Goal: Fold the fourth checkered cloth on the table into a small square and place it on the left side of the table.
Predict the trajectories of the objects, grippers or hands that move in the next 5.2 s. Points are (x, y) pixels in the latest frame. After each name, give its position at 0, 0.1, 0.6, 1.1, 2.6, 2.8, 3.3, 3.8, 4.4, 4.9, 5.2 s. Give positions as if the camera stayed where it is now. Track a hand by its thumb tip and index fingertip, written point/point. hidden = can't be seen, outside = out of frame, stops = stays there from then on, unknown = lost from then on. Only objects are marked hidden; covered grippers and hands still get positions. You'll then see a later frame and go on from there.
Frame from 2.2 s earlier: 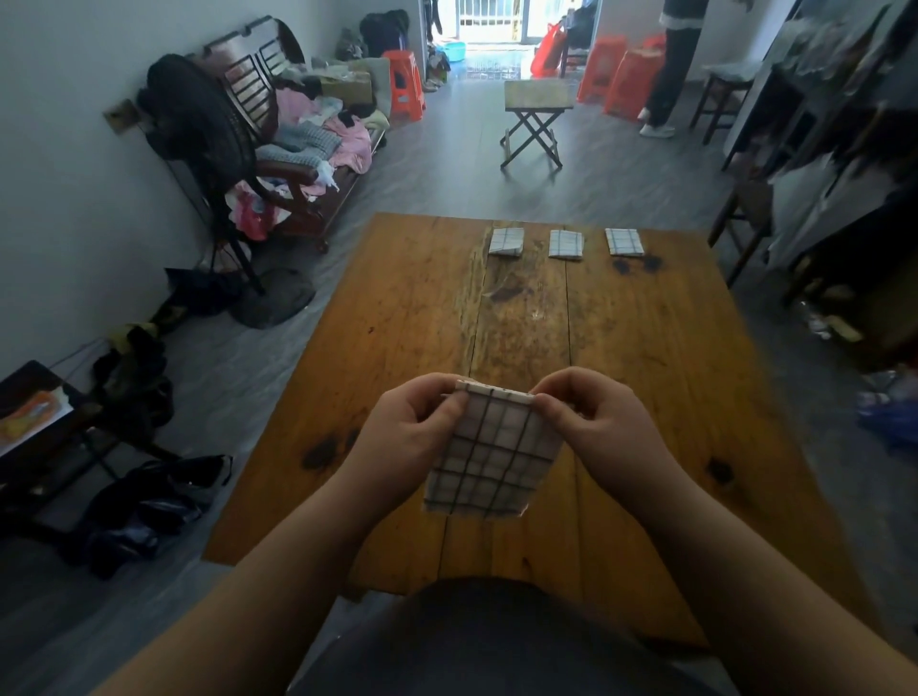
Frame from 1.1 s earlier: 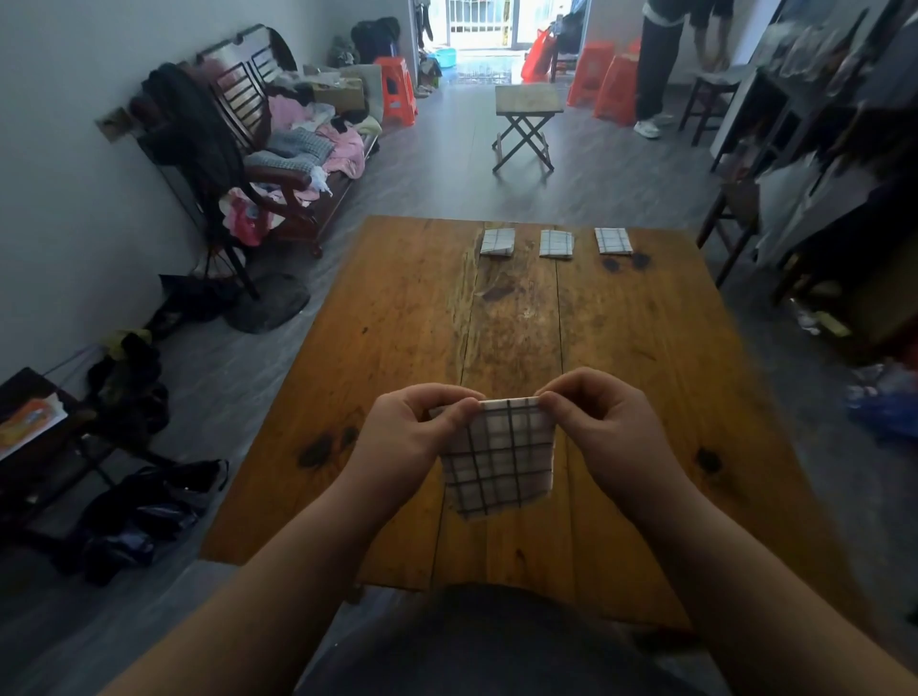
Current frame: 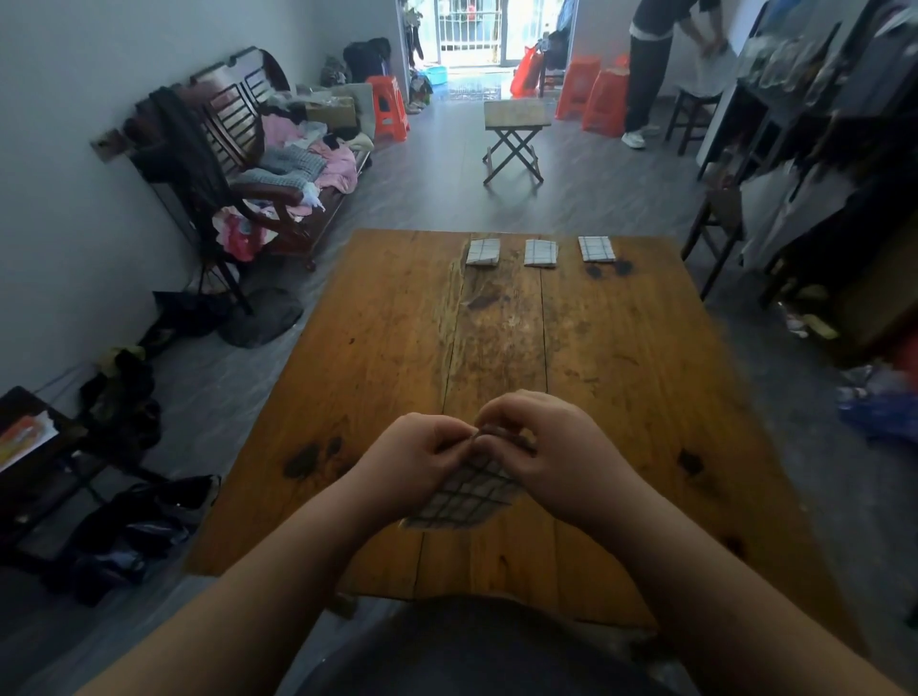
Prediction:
white checkered cloth: (466, 485) (475, 480) (515, 438) (478, 460) (466, 399) (456, 395) (459, 425) (452, 414) (444, 444) (456, 444) (461, 444)
left hand: (481, 443)/(488, 457) (483, 441)/(488, 462) (448, 442)/(466, 445) (492, 423)/(505, 426) (434, 387)/(447, 387) (425, 383)/(439, 379) (416, 404)/(436, 393) (408, 386)/(425, 388) (417, 395)/(433, 390) (414, 398)/(424, 390) (418, 404)/(430, 403)
right hand: (481, 438)/(473, 426) (486, 429)/(476, 429) (546, 365)/(539, 369) (490, 400)/(484, 404) (528, 348)/(529, 338) (492, 384)/(496, 377) (495, 409)/(489, 407) (495, 399)/(491, 385) (484, 404)/(476, 399) (492, 422)/(487, 416) (512, 414)/(499, 424)

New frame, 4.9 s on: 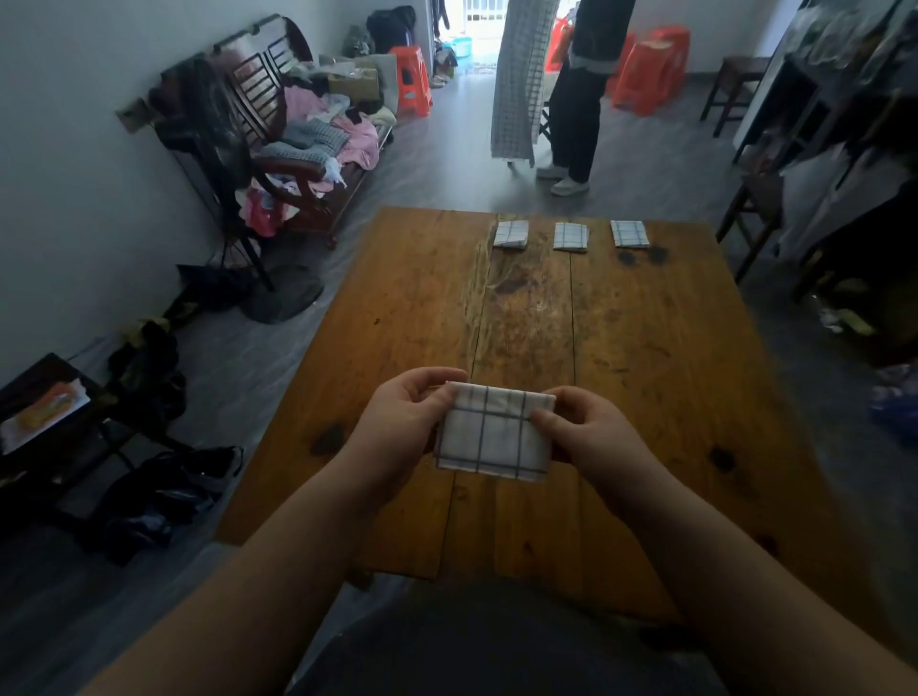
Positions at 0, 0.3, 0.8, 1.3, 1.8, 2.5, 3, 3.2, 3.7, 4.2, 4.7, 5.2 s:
white checkered cloth: (495, 432) (499, 433) (508, 473) (515, 488) (501, 453) (522, 477) (478, 442) (475, 460) (435, 462) (398, 505) (674, 661) outside
left hand: (454, 384)/(464, 376) (457, 390)/(468, 389) (493, 410)/(502, 411) (511, 422)/(514, 429) (482, 387)/(491, 397) (515, 404)/(524, 412) (454, 385)/(464, 395) (455, 410)/(462, 418) (404, 412)/(410, 424) (429, 449)/(424, 457) (650, 603)/(665, 611) outside
right hand: (532, 411)/(526, 405) (554, 404)/(539, 414) (520, 431)/(517, 435) (511, 434)/(514, 448) (539, 426)/(535, 441) (521, 421)/(524, 444) (524, 418)/(518, 434) (509, 428)/(506, 439) (467, 428)/(459, 439) (426, 484)/(418, 493) (735, 678)/(707, 671) outside

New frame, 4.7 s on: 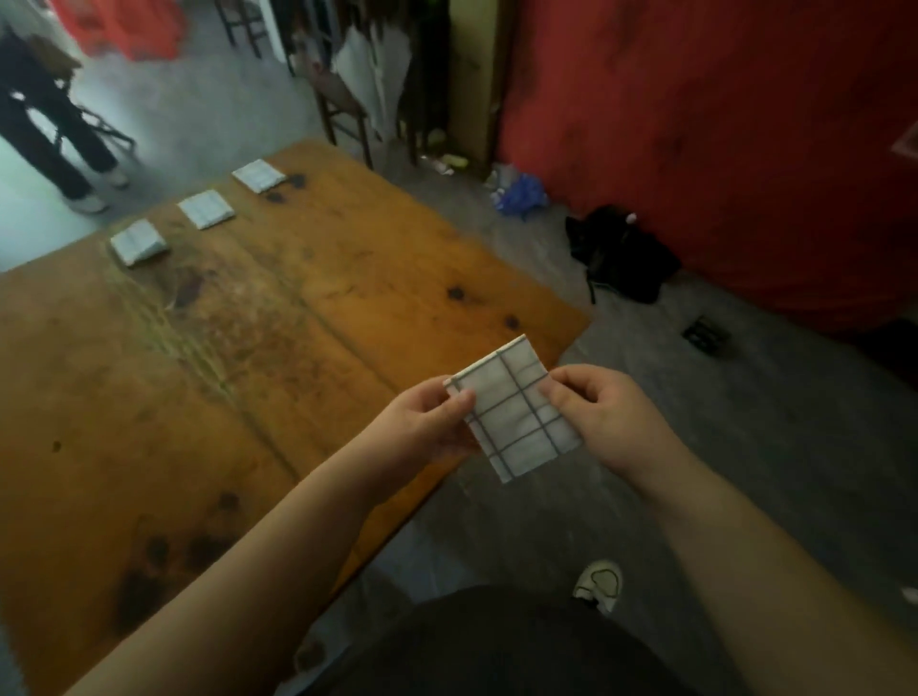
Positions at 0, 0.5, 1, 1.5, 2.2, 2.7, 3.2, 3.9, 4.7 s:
white checkered cloth: (514, 409) (829, 323) (860, 232) (772, 97) (569, 12) outside outside outside outside
left hand: (479, 393)/(491, 392) (796, 306)/(809, 312) (828, 220)/(835, 229) (744, 95)/(756, 96) (550, 21)/(555, 22) outside outside (126, 2)/outside outside
right hand: (539, 383)/(528, 395) (850, 335)/(837, 337) (882, 241)/(872, 242) (787, 107)/(784, 104) (573, 25)/(573, 23) outside/(424, 0) outside outside outside

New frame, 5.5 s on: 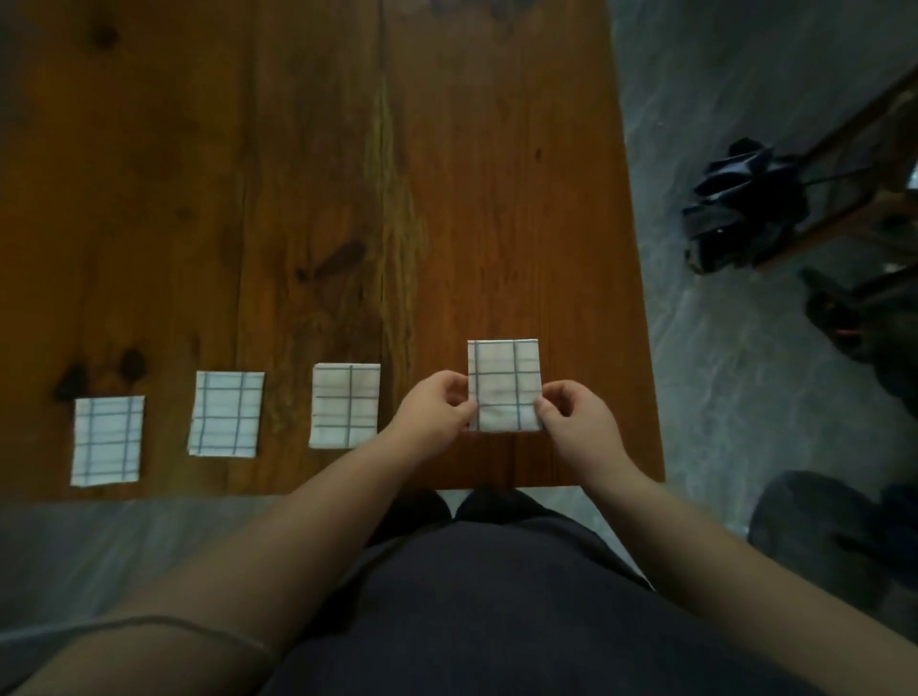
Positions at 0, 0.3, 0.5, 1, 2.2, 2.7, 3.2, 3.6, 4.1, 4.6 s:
white checkered cloth: (505, 385) (498, 401) (498, 400) (488, 363) stops
folded white checkered cloth: (346, 406) (346, 406) (346, 406) (346, 406) (349, 405) (366, 366) (361, 360) (350, 362) stops
folded white checkered cloth: (227, 413) (227, 413) (227, 413) (227, 413) (227, 413) (227, 413) (227, 413) (227, 413) (225, 412) (235, 376)
left hand: (481, 400)/(477, 379) (477, 421)/(453, 381) (487, 436)/(473, 395) (466, 397)/(461, 359) (321, 445)/(320, 402) (338, 396)/(339, 361) (333, 391)/(335, 356) (311, 396)/(311, 355) (203, 440)/(194, 400) (204, 409)/(203, 371)
right hand: (537, 399)/(534, 390) (531, 414)/(542, 389) (527, 433)/(526, 407) (509, 401)/(507, 377) (354, 448)/(355, 409) (378, 400)/(377, 373) (371, 394)/(369, 365) (347, 400)/(349, 368) (224, 452)/(224, 409) (233, 412)/(239, 378)

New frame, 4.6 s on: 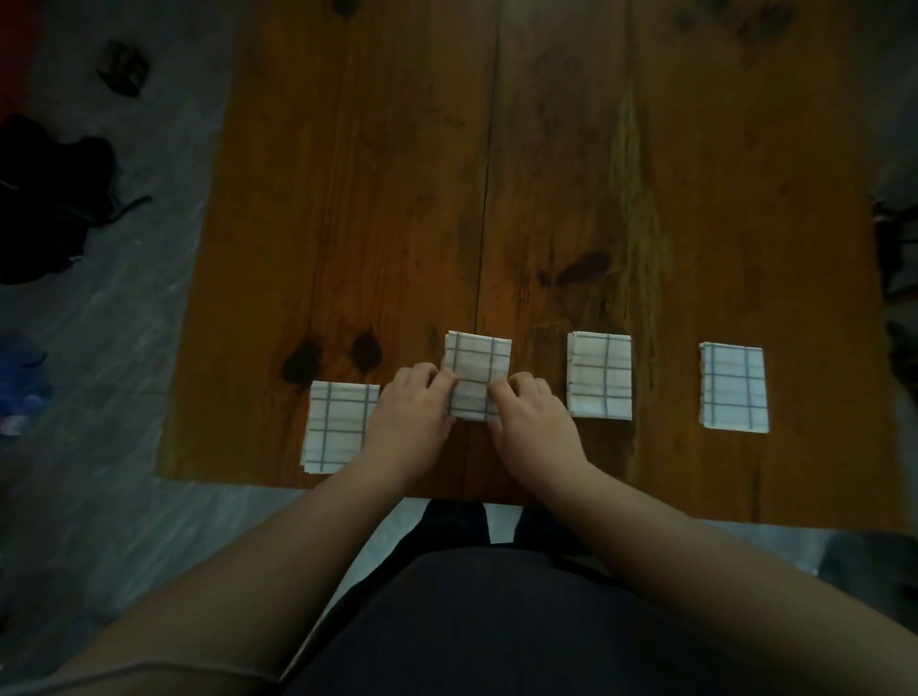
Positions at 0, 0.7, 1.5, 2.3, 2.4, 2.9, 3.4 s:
folded white checkered cloth: (341, 428) (341, 428) (342, 427) (343, 371) (345, 366) (350, 354) (344, 355)
left hand: (454, 408)/(453, 368) (454, 400)/(455, 362) (326, 455)/(316, 412) (309, 406)/(312, 364) (312, 401)/(315, 357) (313, 386)/(319, 347) (303, 401)/(312, 360)
right hand: (487, 416)/(491, 381) (490, 402)/(492, 370) (354, 465)/(359, 420) (349, 407)/(352, 381) (350, 401)/(353, 374) (353, 388)/(358, 368) (351, 408)/(359, 371)

